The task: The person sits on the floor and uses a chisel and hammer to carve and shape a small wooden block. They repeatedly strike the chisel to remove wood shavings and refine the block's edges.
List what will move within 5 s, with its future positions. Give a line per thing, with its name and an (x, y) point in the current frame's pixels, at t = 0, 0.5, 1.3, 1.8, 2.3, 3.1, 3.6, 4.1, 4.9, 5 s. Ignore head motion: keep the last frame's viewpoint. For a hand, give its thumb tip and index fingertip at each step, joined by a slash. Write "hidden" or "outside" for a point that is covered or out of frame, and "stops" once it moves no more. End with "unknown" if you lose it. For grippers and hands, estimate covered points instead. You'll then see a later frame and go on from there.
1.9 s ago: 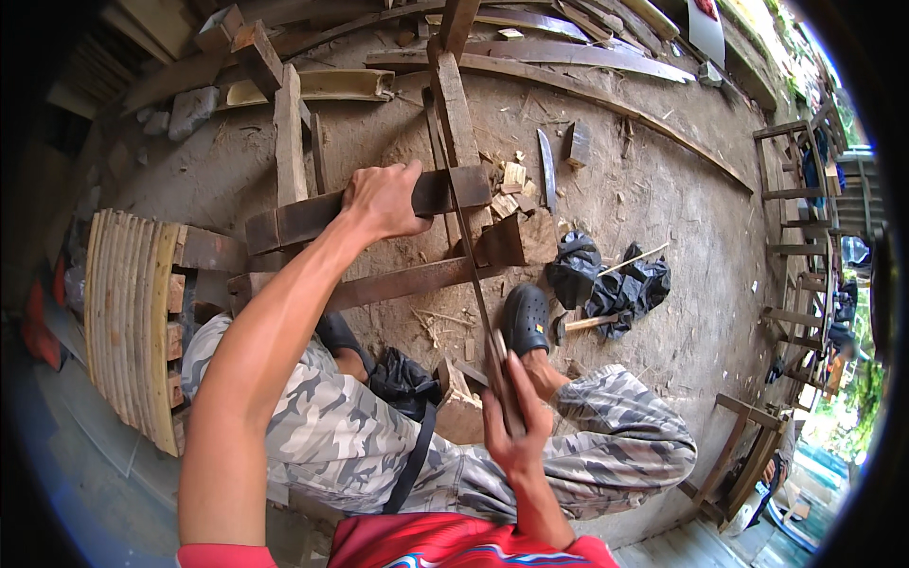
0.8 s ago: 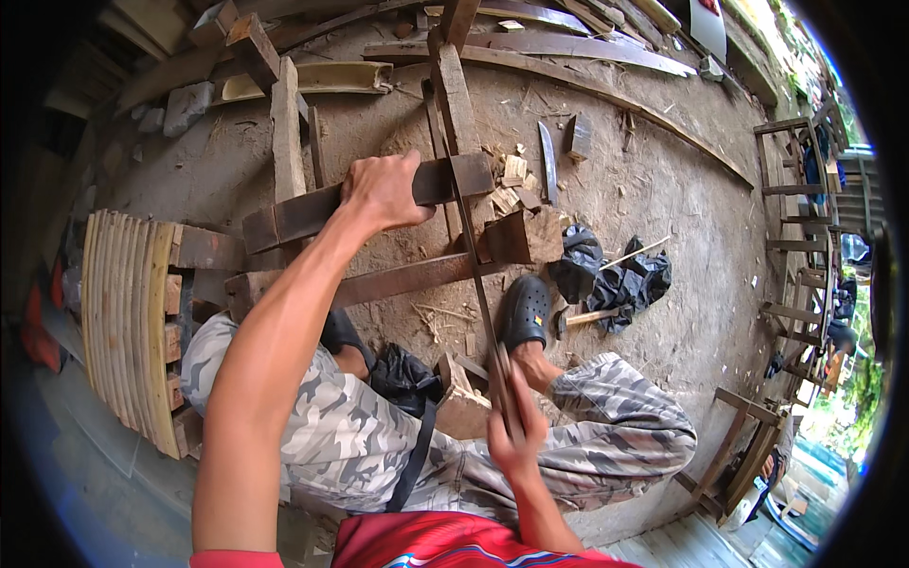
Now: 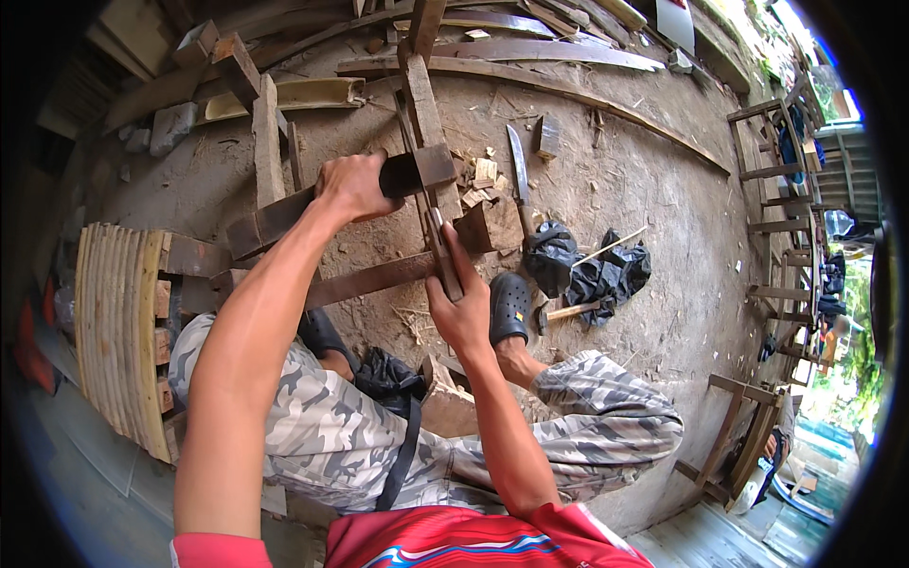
hand saw with wooden handle: (429, 206) (425, 234) (433, 280) (443, 275) (448, 307) (446, 304) (442, 297) (454, 316) (430, 225) (444, 274)
dark brown wooden beam: (344, 196) (344, 209) (353, 218) (352, 213) (347, 220) stops
left hand: (393, 202)/(371, 176) (391, 222)/(375, 186) (388, 228)/(377, 189) (390, 227)/(375, 186) (386, 231)/(370, 191) (395, 231)/(379, 190) (391, 230)/(377, 192) (383, 227)/(379, 186) (378, 230)/(380, 188) (380, 234)/(383, 193)
right hand: (437, 280)/(451, 230) (436, 322)/(454, 272) (432, 373)/(451, 327) (453, 357)/(462, 317) (459, 375)/(466, 339) (454, 381)/(464, 346) (451, 362)/(460, 329) (468, 373)/(472, 345) (453, 312)/(456, 284) (460, 349)/(464, 319)

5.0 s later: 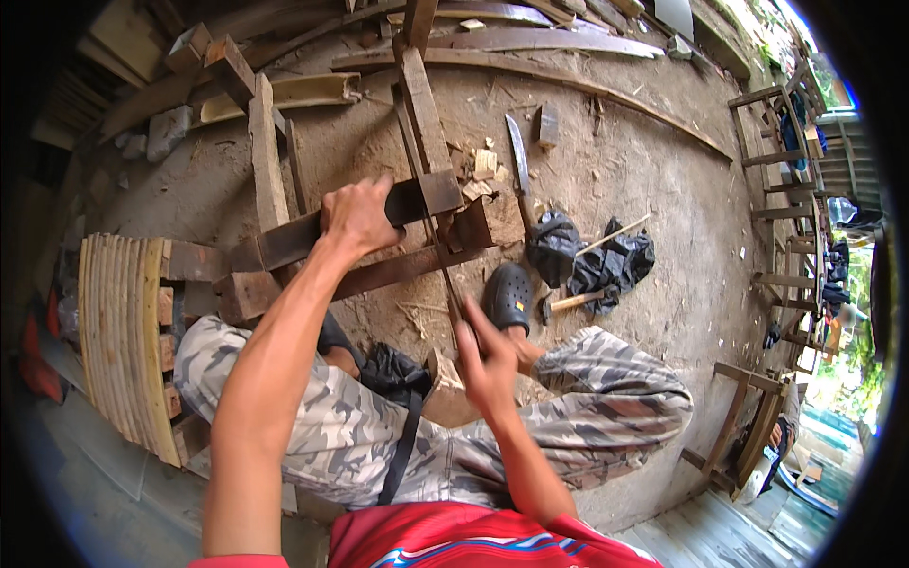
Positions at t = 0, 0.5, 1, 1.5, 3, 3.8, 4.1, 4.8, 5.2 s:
hand saw with wooden handle: (443, 267) (455, 313) (464, 346) (465, 323) (467, 326) (453, 278) (447, 274) (463, 326) (464, 341)
right hand: (461, 342)/(465, 312) (466, 371)/(472, 338) (479, 400)/(482, 369) (486, 399)/(489, 370) (486, 418)/(494, 387) (466, 353)/(478, 320) (456, 347)/(468, 314) (475, 396)/(482, 347) (475, 416)/(482, 374)

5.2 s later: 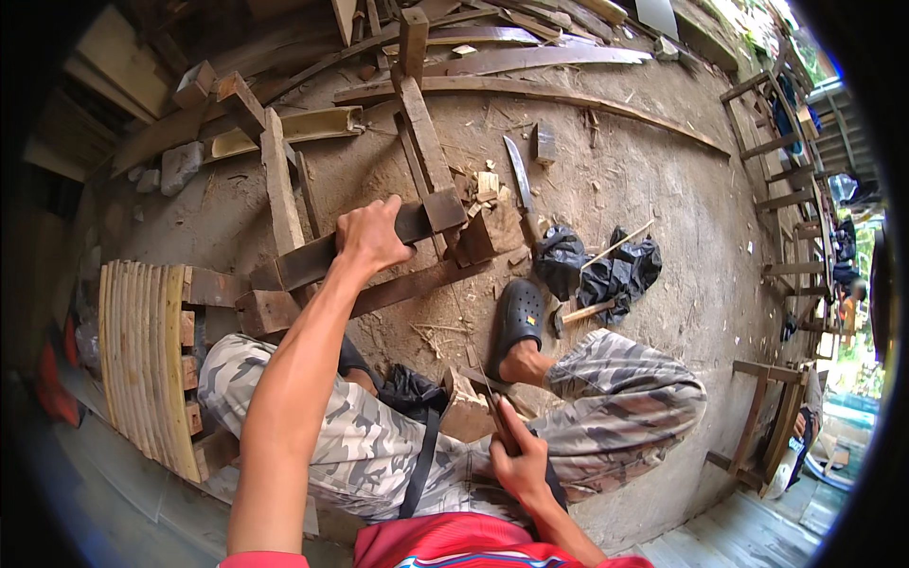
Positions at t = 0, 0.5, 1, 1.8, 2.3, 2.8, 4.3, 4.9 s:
hand saw with wooden handle: (476, 355) (478, 345) (480, 341) (448, 246) (445, 247) (451, 282) (444, 236) (463, 303)
right hand: (491, 427)/(495, 385) (496, 422)/(500, 379) (499, 421)/(503, 378) (470, 329)/(474, 285) (468, 337)/(474, 288) (467, 365)/(475, 318) (463, 323)/(469, 275) (482, 375)/(489, 330)

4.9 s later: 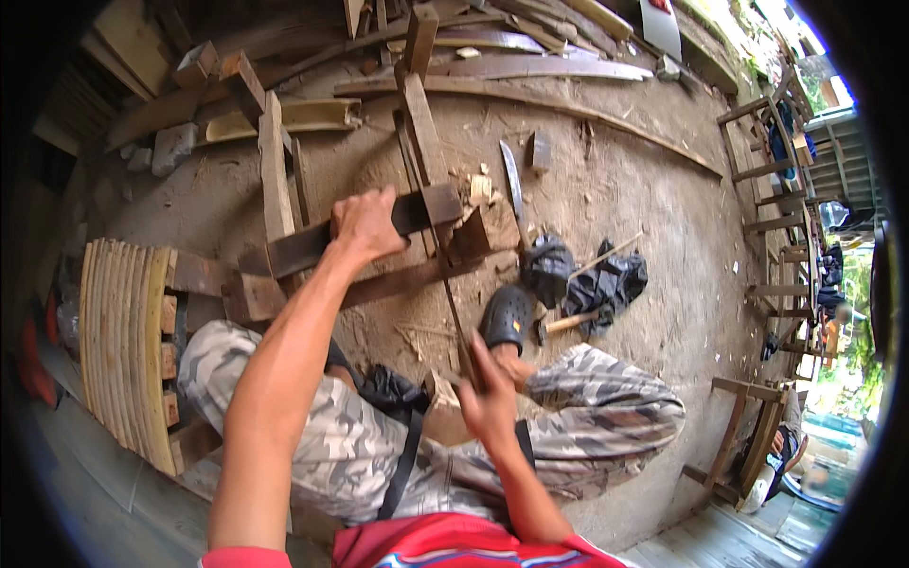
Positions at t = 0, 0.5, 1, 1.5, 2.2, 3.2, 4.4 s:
hand saw with wooden handle: (452, 305) (459, 323) (446, 312) (449, 291) (451, 272) (459, 337) (443, 259)
right hand: (466, 379)/(476, 334) (472, 397)/(480, 351) (457, 396)/(468, 350) (452, 387)/(468, 334) (451, 361)/(469, 305) (476, 411)/(485, 362) (459, 346)/(467, 297)

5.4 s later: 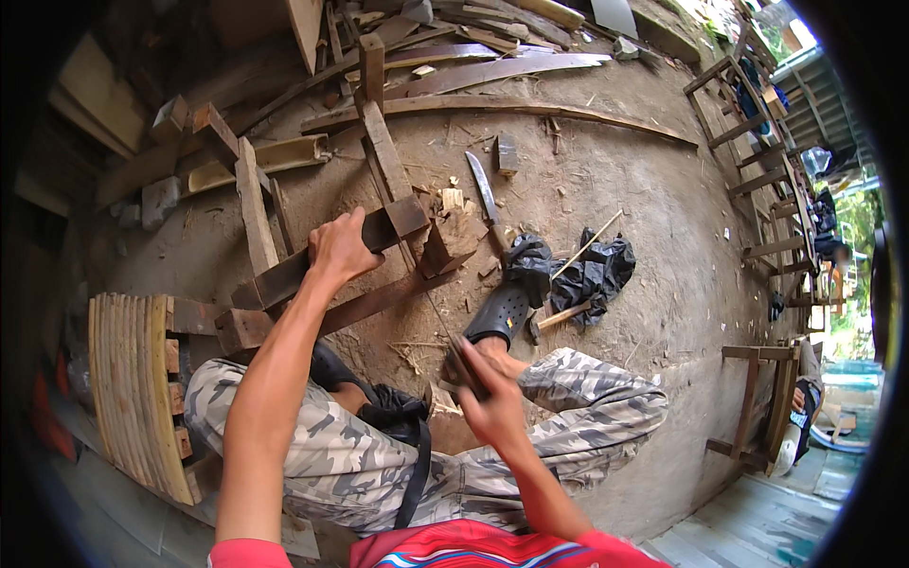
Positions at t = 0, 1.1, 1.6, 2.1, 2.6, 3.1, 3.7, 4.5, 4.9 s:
hand saw with wooden handle: (439, 315) (418, 273) (413, 260) (425, 285) (481, 377) (506, 396) (508, 398) (450, 328) (453, 341)
left hand: (372, 255)/(356, 224) (372, 257)/(354, 228) (371, 255)/(353, 225) (373, 253)/(361, 224) (380, 252)/(361, 211) (398, 260)/(392, 232) (368, 245)/(371, 192) (378, 248)/(359, 215) (374, 249)/(357, 213)
right hand: (464, 386)/(463, 338) (440, 352)/(444, 303) (439, 345)/(439, 299) (451, 357)/(452, 310) (511, 456)/(515, 413) (529, 461)/(532, 424) (531, 473)/(536, 423) (486, 428)/(498, 381) (478, 449)/(501, 383)

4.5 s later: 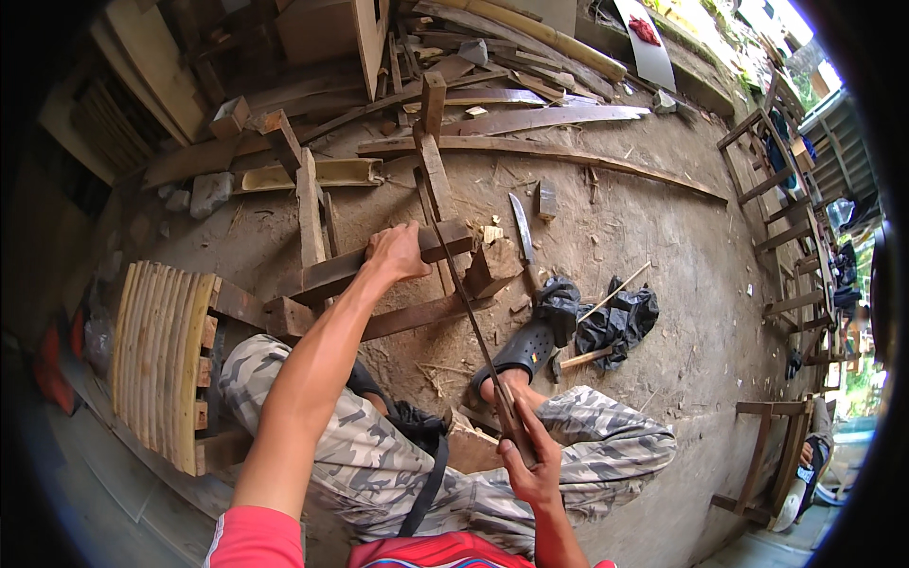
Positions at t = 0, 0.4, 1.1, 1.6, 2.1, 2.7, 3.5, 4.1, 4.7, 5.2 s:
hand saw with wooden handle: (483, 348) (485, 359) (459, 284) (451, 272) (480, 339) (456, 287) (465, 321) (475, 358) (476, 349) (475, 349)
right hand: (503, 444)/(520, 401) (494, 462)/(523, 401) (479, 365)/(489, 319) (467, 342)/(478, 292) (498, 430)/(513, 378) (467, 360)/(479, 308) (474, 400)/(487, 346) (489, 441)/(499, 385) (490, 426)/(502, 370) (488, 440)/(502, 381)

